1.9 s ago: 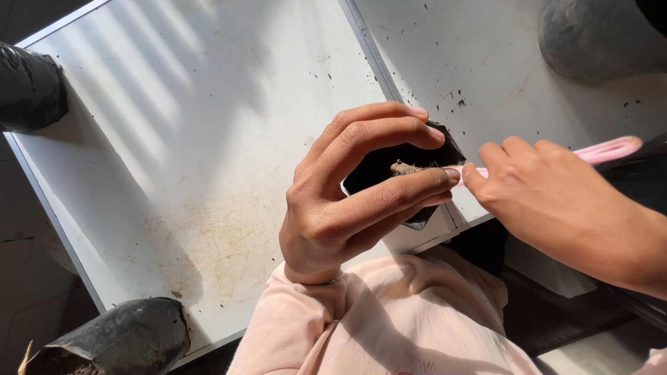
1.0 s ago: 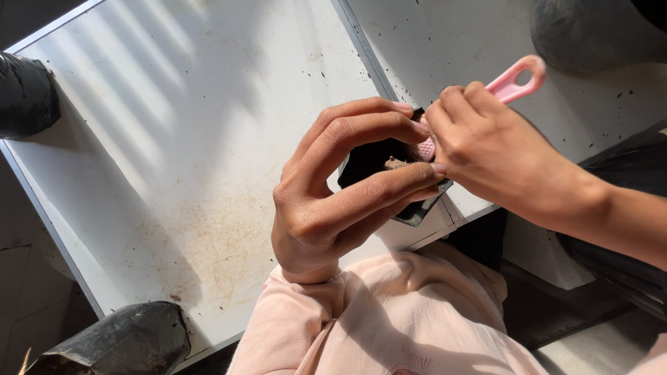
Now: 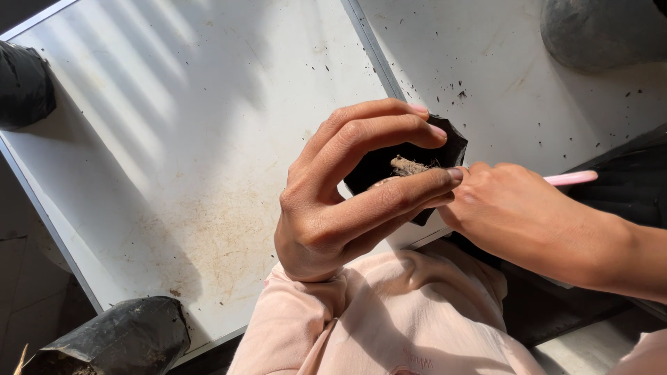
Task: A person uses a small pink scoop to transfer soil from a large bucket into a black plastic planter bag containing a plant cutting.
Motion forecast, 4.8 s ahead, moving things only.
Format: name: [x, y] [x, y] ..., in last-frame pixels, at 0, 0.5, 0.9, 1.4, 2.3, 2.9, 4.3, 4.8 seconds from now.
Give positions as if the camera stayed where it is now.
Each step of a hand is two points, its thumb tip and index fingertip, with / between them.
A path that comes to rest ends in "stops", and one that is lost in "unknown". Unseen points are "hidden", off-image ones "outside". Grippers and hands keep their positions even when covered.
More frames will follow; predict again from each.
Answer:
pink plastic scoop: [500, 187] [522, 171] [520, 165] [522, 159] [511, 147] [485, 141] hidden outside
plant cutting with roots: [411, 168] [410, 168] [409, 167] [409, 168] [411, 170] [408, 166] [347, 161] [347, 161]
left hand: [442, 178]/[458, 161] [440, 184]/[458, 163] [440, 180]/[462, 159] [452, 184]/[460, 165] [450, 192]/[462, 170] [454, 180]/[460, 166] outside outside
right hand: [476, 204]/[469, 218] [496, 190]/[490, 193] [494, 181]/[474, 168] [499, 172]/[481, 163] [484, 163]/[456, 153] [467, 143]/[441, 132] unknown

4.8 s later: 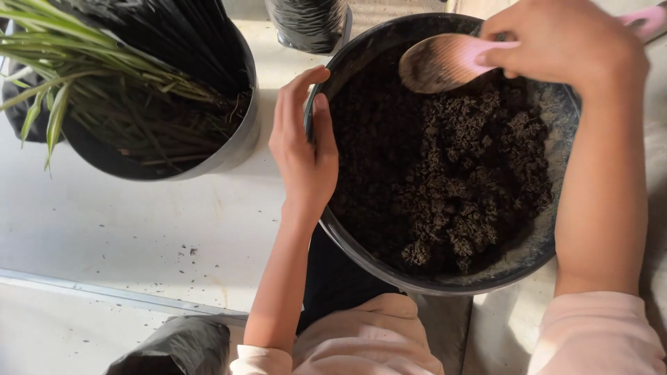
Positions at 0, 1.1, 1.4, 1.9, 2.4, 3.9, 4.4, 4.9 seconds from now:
pink plastic scoop: [511, 48] [445, 108] [453, 103] [446, 104] [442, 106] [414, 91] [172, 295] [192, 302]
left hand: [319, 102]/[325, 77] [355, 120]/[348, 96] [362, 126]/[359, 97] [373, 128]/[372, 109] [380, 146]/[374, 139] unknown
right hand: [486, 57]/[494, 51] [420, 139]/[437, 141] [427, 138]/[455, 130] [424, 135]/[450, 129] [423, 132]/[435, 136] [416, 100]/[422, 94] [167, 315]/[193, 301] [211, 314]/[205, 322]

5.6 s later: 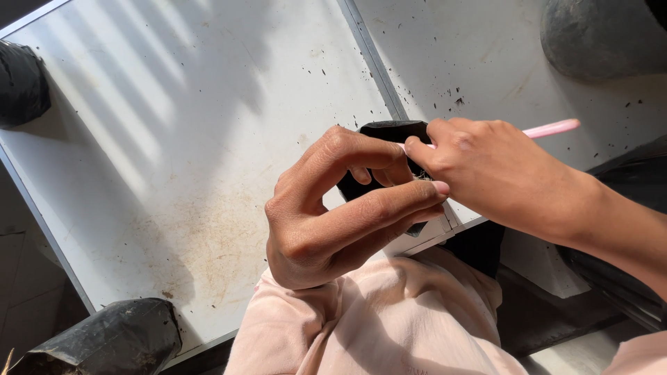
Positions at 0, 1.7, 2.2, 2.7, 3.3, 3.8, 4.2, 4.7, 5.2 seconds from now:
pink plastic scoop: [474, 141] [533, 166] outside outside outside outside outside outside outside
plant cutting with roots: [420, 179] [415, 175] [373, 181] [297, 171] stops
left hand: [431, 190]/[441, 180] [432, 192]/[441, 181] [439, 208]/[422, 184] unknown
right hand: [447, 163]/[430, 159] [531, 179]/[512, 177] [617, 103]/[617, 100] unknown

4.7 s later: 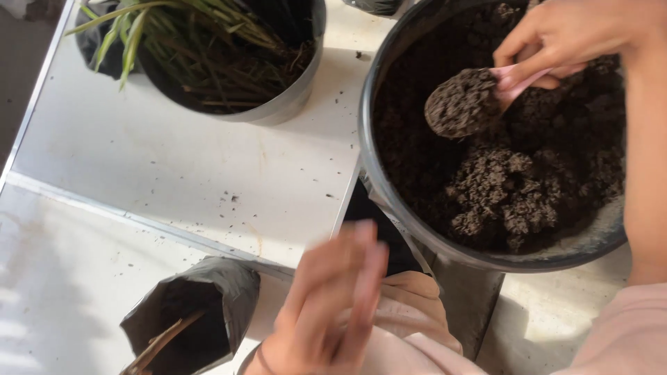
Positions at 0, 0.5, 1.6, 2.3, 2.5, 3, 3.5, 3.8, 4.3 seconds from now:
pink plastic scoop: [516, 76] [442, 96] [259, 259] [254, 249] [258, 255] [255, 262] [238, 247] [170, 262] [134, 267]
plant cutting with roots: [162, 342] [162, 342] [237, 299] [240, 291] [241, 287] stops
left hand: [352, 307]/[345, 259] outside outside outside outside outside outside outside outside
right hand: [497, 91]/[514, 104] [426, 98]/[453, 108] [253, 264]/[251, 271] [255, 278]/[260, 286] [255, 288]/[259, 294] [254, 286]/[257, 301] [248, 248]/[246, 257] [179, 290]/[197, 286] [149, 306]/[170, 299]

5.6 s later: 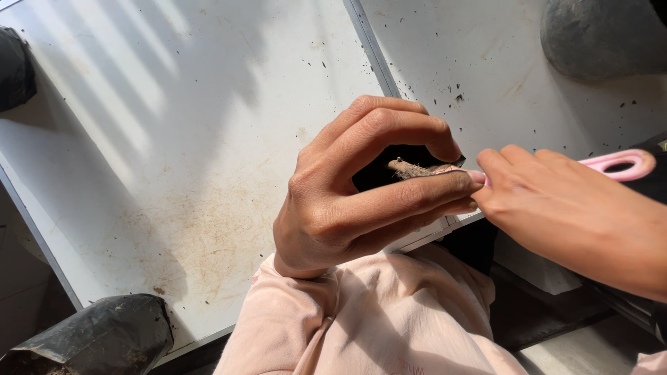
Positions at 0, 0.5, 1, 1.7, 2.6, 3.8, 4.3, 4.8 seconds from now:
pink plastic scoop: [537, 173] [542, 144] [537, 159] [518, 122] [539, 130] [531, 164] [506, 130] [533, 168]
plant cutting with roots: [412, 170] [413, 170] [414, 170] [420, 171] [421, 170] [420, 168] [433, 169] [433, 167]
right hand: [515, 191]/[501, 200] [513, 170]/[487, 156] [509, 189]/[498, 186] [553, 145]/[498, 140] [487, 155]/[484, 163] [507, 174]/[494, 180] [476, 130]/[478, 147] [497, 193]/[489, 199]

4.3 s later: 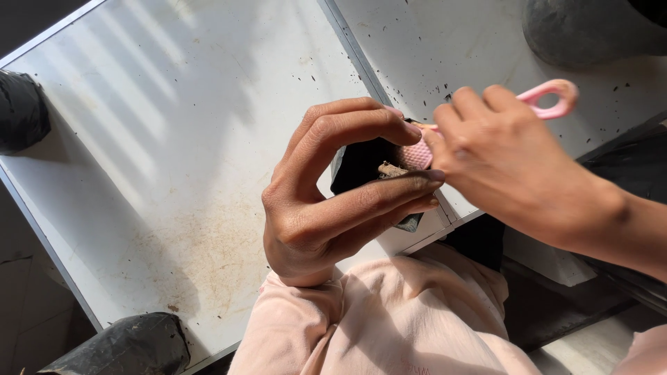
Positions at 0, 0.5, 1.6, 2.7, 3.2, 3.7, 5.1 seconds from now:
pink plastic scoop: [482, 125] [514, 159] [488, 186] [498, 188] [506, 176] [458, 183] [440, 182]
black plastic planter bag: [386, 172] [386, 172] [389, 172] [388, 172] [359, 184] [349, 190] [315, 198]
plant cutting with roots: [394, 171] [393, 168] [413, 173] [413, 173] [370, 190] [359, 185] [359, 185]
left hand: [426, 186]/[435, 172] [426, 184]/[437, 168] [375, 228]/[372, 231] [402, 235]/[381, 253] [326, 238]/[323, 235] [325, 258]/[340, 270] [331, 265]/[313, 260]
right hand: [452, 128]/[456, 144] [482, 188]/[476, 193] [500, 196]/[450, 185] [504, 202]/[473, 200] [512, 194]/[467, 188] [449, 190]/[429, 191] [438, 196]/[404, 188]

